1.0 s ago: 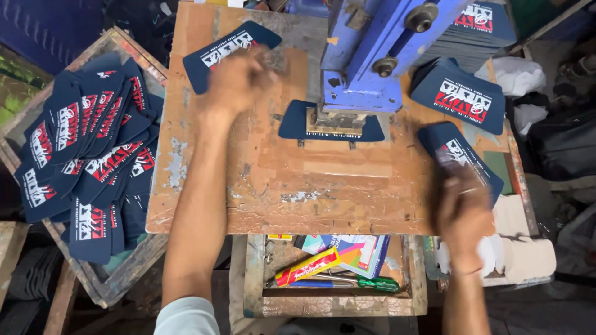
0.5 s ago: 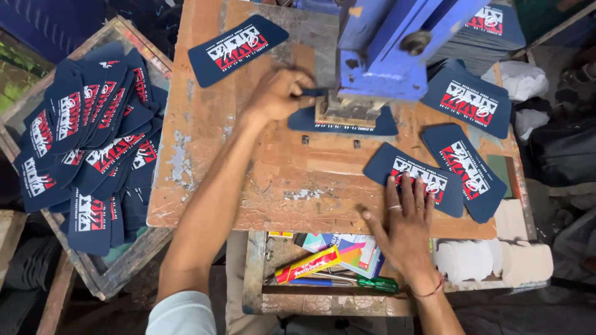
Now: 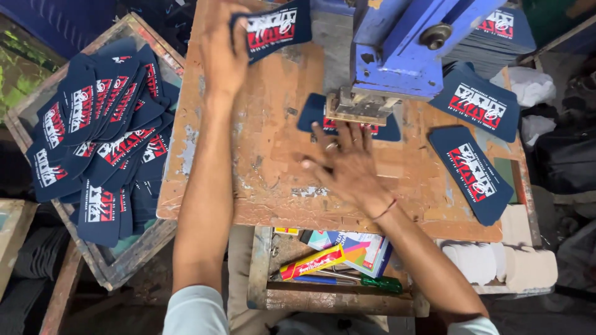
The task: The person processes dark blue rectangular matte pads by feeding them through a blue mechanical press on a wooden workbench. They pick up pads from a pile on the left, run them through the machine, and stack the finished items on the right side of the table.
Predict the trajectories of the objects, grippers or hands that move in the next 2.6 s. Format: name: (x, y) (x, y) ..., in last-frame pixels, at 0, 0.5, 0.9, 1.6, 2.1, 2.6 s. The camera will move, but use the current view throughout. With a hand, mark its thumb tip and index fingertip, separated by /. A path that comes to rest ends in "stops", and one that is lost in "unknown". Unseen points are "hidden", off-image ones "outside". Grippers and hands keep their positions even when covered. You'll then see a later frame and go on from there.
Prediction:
dark blue printed pad: (273, 29) (270, 18) (288, 18) (259, 54) stops
dark blue printed pad: (348, 119) (343, 124) (343, 124) (343, 124) (355, 109) (277, 31)
dark blue printed pad: (470, 174) (470, 174) (470, 174) (418, 190) (404, 178) (352, 126)
left hand: (247, 24)/(249, 15) (229, 10)/(228, 4) (235, 16)/(235, 10) (302, 90)/(292, 84) (319, 88)/(324, 74) (237, 16)/(239, 6)
right hand: (308, 163)/(322, 126) (322, 212)/(331, 174) (385, 198)/(394, 178) (414, 200)/(420, 189) (359, 216)/(379, 179) (299, 168)/(312, 129)

